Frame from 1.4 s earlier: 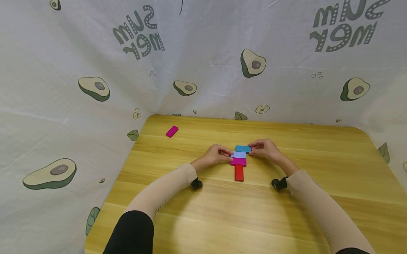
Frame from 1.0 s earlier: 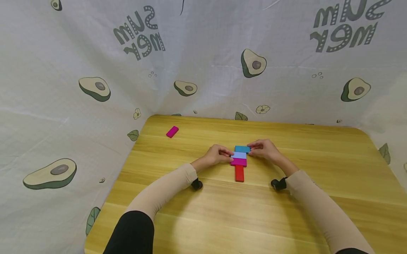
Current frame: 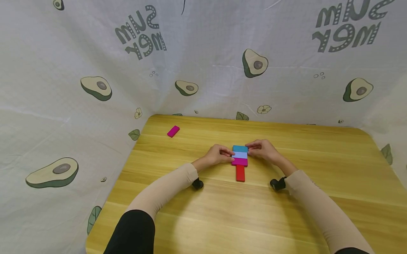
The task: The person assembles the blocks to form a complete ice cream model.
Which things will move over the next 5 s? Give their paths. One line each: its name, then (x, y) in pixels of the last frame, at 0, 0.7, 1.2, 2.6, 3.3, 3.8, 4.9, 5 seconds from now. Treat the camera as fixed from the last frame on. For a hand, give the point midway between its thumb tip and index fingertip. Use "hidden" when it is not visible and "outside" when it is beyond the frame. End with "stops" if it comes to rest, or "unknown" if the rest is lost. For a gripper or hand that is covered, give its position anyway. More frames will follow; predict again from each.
left hand: (242, 158) (242, 158) (242, 158) (234, 143) (211, 128) (195, 126) (182, 128) (181, 129)

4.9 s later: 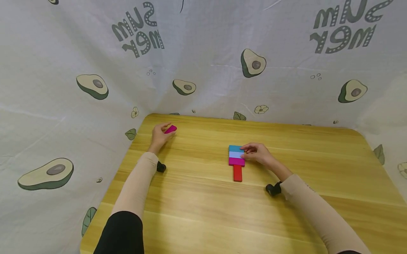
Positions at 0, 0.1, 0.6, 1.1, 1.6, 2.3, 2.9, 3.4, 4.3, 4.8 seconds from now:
magenta block: (170, 131) (170, 130) (170, 131) (171, 131) (173, 131) (179, 132) (184, 133) (188, 134) (199, 136) (204, 137)
left hand: (179, 128) (178, 128) (176, 132) (177, 133) (179, 133) (184, 134) (189, 135) (194, 136) (205, 138) (210, 139)

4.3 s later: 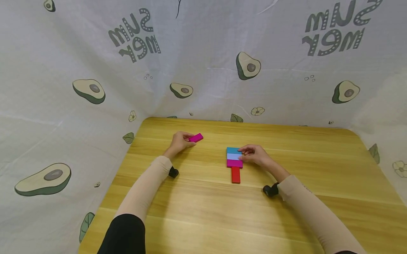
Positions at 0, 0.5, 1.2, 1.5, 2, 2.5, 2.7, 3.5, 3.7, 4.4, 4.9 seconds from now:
magenta block: (196, 138) (202, 139) (209, 141) (211, 142) (215, 143) (219, 144) (220, 144) (223, 144) (224, 145) (227, 145) (228, 144)
left hand: (202, 140) (208, 141) (215, 143) (218, 144) (221, 145) (225, 146) (226, 146) (229, 146) (230, 146) stops

